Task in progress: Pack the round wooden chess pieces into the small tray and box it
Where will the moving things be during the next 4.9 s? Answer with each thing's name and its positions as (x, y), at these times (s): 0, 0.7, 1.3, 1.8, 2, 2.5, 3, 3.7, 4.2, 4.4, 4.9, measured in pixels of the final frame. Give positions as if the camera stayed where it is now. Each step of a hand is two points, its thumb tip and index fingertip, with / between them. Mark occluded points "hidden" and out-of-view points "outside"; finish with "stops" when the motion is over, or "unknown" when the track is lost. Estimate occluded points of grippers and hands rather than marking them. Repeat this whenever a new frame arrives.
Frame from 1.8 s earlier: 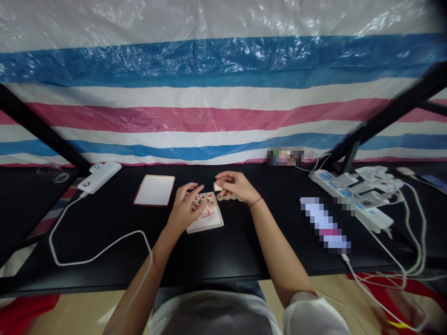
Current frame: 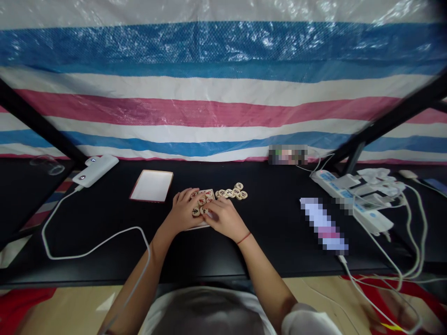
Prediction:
round wooden chess piece: hidden hidden (234, 185) (205, 202) (207, 206) (203, 210) (203, 210) (203, 210) hidden hidden hidden
round wooden chess piece: hidden hidden hidden hidden (218, 192) (215, 202) (213, 212) stops
round wooden chess piece: hidden hidden hidden hidden hidden hidden (217, 194) (221, 196) (196, 212) (190, 218) (191, 219)
left hand: (203, 215)/(204, 195) (203, 218)/(206, 198) (205, 220)/(206, 197) (207, 205)/(211, 196) (209, 208)/(212, 202) (207, 214)/(208, 205) (203, 216)/(204, 194) (196, 205)/(197, 189) (193, 201)/(196, 189) (187, 197)/(192, 188) (191, 198)/(195, 190)
right hand: (206, 215)/(204, 212) (234, 183)/(235, 180) (234, 183)/(238, 185) (207, 200)/(209, 195) (214, 193)/(217, 190) (214, 206)/(214, 200) (211, 213)/(210, 212) (221, 196)/(214, 195) (201, 215)/(198, 211) (190, 224)/(188, 221) (193, 224)/(186, 218)

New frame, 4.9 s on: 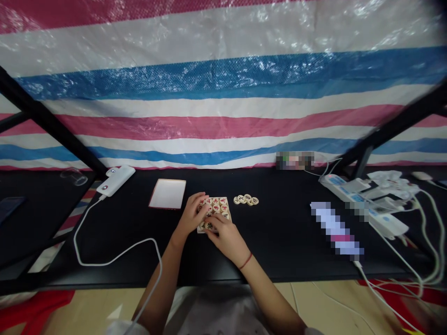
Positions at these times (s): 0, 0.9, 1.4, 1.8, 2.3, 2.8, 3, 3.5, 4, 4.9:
round wooden chess piece: hidden hidden (236, 201) (236, 200) (215, 204) (212, 209) (208, 224) (211, 227) (210, 227) hidden
round wooden chess piece: hidden hidden (241, 199) (233, 199) (223, 199) (225, 198) (231, 196) (220, 223) (218, 227) hidden
left hand: (206, 205)/(209, 198) (204, 200)/(208, 197) (204, 200)/(208, 197) (203, 201)/(207, 196) (212, 209)/(217, 200) (214, 213)/(215, 208) (212, 225)/(212, 224) (211, 231)/(213, 229) (199, 210)/(204, 210) (213, 223)/(218, 223)
right hand: (209, 229)/(203, 224) (208, 226)/(207, 228) (211, 224)/(207, 224) (240, 203)/(235, 197) (219, 203)/(218, 197) (221, 204)/(221, 196) (227, 200)/(228, 195) (220, 226)/(220, 223) (217, 228)/(213, 229) (247, 201)/(242, 197)

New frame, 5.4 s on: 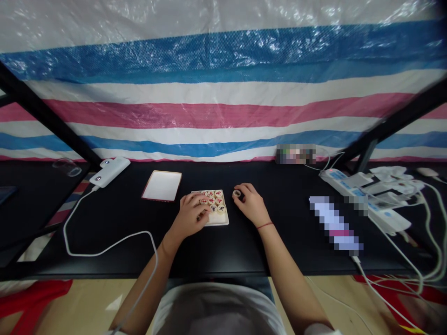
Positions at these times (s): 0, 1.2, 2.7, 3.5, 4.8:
round wooden chess piece: (237, 194) (231, 192) (215, 217) stops
round wooden chess piece: (253, 194) (253, 194) (253, 194) (232, 204) (233, 206)
left hand: (206, 213)/(210, 213) (215, 220)/(215, 219) (218, 228)/(219, 216) (228, 223)/(229, 205) (224, 223)/(221, 221)
right hand: (236, 196)/(233, 190) (231, 194)/(231, 188) (238, 205)/(233, 205) (228, 209)/(228, 198) (229, 213)/(232, 205)

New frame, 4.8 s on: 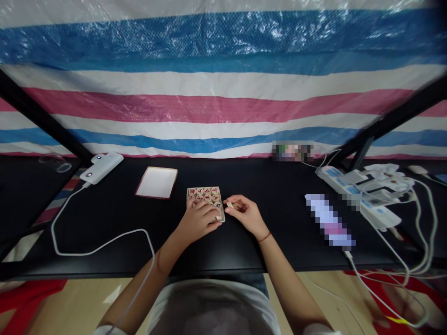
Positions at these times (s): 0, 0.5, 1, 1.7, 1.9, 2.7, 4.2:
yellow box lid with white inside: (156, 182) (156, 182) (156, 182) (156, 182) (157, 183) (205, 197) (201, 190)
round wooden chess piece: (229, 204) (229, 204) (219, 215) (218, 213) (217, 212) hidden hidden
left hand: (220, 220)/(217, 218) (220, 221)/(216, 219) (214, 221)/(212, 213) (207, 211)/(205, 195) (173, 191)/(170, 185) (185, 201)/(188, 194) (183, 196)/(183, 195)
right hand: (226, 210)/(228, 202) (226, 210)/(227, 203) (218, 222)/(222, 216) (220, 219)/(220, 213) (227, 211)/(227, 205) (223, 196)/(221, 188) (212, 194)/(214, 188)

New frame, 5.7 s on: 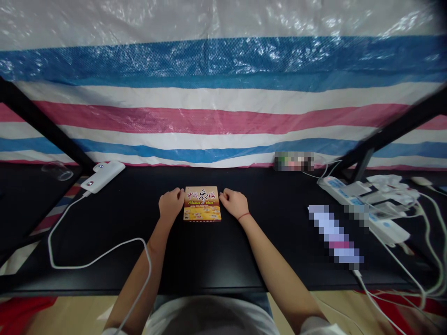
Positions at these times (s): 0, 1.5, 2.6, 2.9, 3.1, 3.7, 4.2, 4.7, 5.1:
small square chess tray: (207, 227) (207, 227) (207, 227) (207, 227) (207, 227) (199, 208) (207, 205) (200, 205) (200, 205)
yellow box lid with white inside: (202, 203) (202, 203) (202, 203) (205, 202) (206, 200) (174, 199) (172, 203) (159, 204) (159, 204)
left hand: (181, 191)/(180, 198) (175, 194)/(173, 197) (186, 188)/(186, 184) (191, 192)/(195, 187) (192, 191)/(196, 188) (173, 198)/(168, 182) (163, 196)/(165, 189) (180, 200)/(184, 200) (180, 199)/(183, 203)
right hand: (221, 194)/(226, 201) (221, 195)/(226, 202) (220, 191)/(220, 197) (217, 191)/(215, 191) (220, 187)/(217, 184) (195, 181)/(194, 171) (222, 193)/(220, 192) (217, 197)/(214, 192) (215, 196)/(213, 192)

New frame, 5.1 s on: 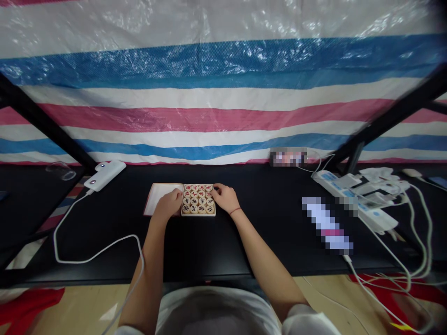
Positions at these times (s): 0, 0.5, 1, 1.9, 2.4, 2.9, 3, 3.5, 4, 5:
round wooden chess piece: hidden hidden (183, 188) (199, 185) (224, 179) stops
round wooden chess piece: hidden hidden hidden hidden hidden hidden hidden hidden (186, 188) (228, 177)
left hand: (179, 195)/(182, 199) (183, 185)/(184, 185) (185, 188)/(185, 187) (198, 184)/(194, 184) (183, 183)/(185, 184) (185, 190)/(185, 190) (186, 191)/(185, 190) (185, 190)/(184, 190) (185, 188)/(187, 189) (193, 183)/(189, 173)
right hand: (213, 191)/(211, 188) (212, 190)/(209, 188) (212, 192)/(209, 188) (202, 197)/(201, 185) (223, 181)/(223, 179) (223, 181)/(222, 180) (221, 182)/(219, 182) (221, 183)/(218, 185) (221, 183)/(218, 183) (228, 180)/(227, 177)

